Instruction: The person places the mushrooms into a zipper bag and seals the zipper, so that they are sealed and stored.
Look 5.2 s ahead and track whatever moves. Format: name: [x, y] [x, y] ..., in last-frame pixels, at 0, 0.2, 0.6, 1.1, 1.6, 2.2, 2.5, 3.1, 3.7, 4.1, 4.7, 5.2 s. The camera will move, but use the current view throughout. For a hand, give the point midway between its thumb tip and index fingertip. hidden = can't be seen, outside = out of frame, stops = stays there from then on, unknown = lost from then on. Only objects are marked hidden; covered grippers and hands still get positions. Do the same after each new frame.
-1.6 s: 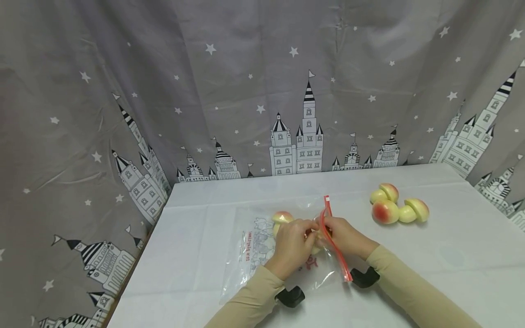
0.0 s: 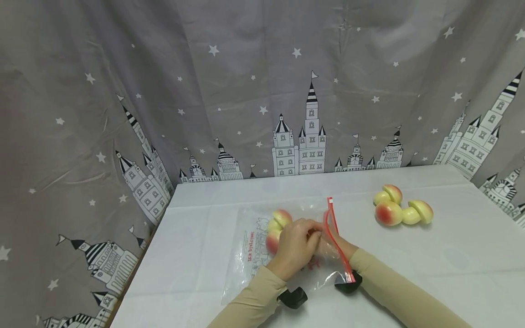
yellow toy mushroom with red cap: [418, 213] [418, 213] [418, 213] [418, 213] [418, 213] [418, 213] [418, 213] [416, 212] [419, 212] [422, 205] [411, 198] [394, 200]

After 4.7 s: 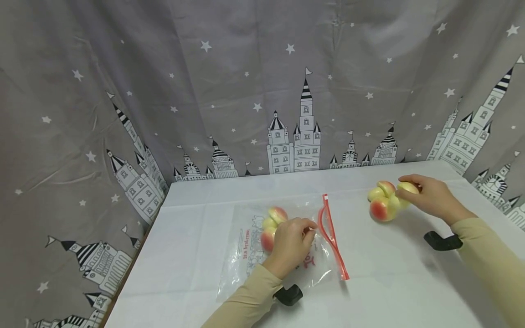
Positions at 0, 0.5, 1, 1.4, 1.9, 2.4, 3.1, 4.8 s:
yellow toy mushroom with red cap: [404, 195] [387, 197] [368, 206] [350, 217] [337, 227] [327, 233] [322, 239] [318, 238]
right hand: [386, 185] [369, 189] [349, 199] [332, 209] [320, 219] [313, 228] [306, 233] [303, 234]

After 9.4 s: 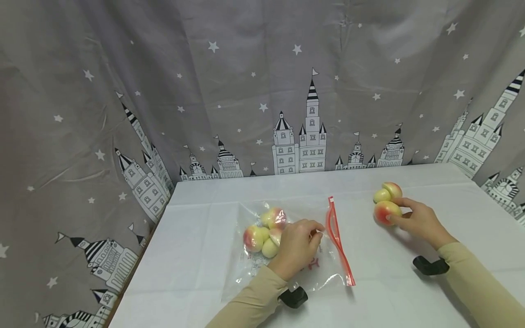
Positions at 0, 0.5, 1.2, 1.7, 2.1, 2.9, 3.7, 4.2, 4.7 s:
yellow toy mushroom with red cap: [387, 213] [381, 213] [365, 218] [349, 229] [334, 238] [327, 240] hidden hidden hidden
right hand: [379, 209] [372, 209] [355, 215] [339, 227] [322, 236] [311, 242] [302, 242] [302, 242] [332, 218]

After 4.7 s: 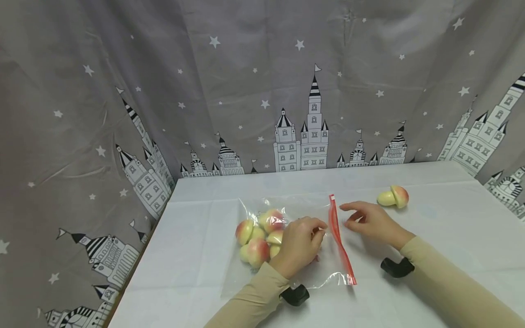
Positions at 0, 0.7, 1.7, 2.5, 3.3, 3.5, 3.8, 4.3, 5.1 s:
yellow toy mushroom with red cap: [394, 197] [394, 197] [393, 196] [376, 205] [345, 229] [340, 234] [334, 238] [326, 242] hidden
right hand: [333, 216] [381, 183] [383, 191] [365, 200] [333, 226] [329, 229] [323, 233] [316, 236] [307, 239]

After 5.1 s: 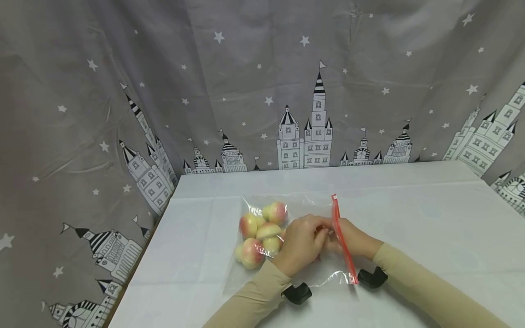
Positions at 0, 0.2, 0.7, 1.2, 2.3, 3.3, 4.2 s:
left hand: [319, 226] [319, 225] [319, 226] [320, 228] [293, 233] [237, 232] [310, 191]
right hand: [310, 237] [310, 236] [309, 237] [321, 234] [375, 226] [366, 215] [325, 196]

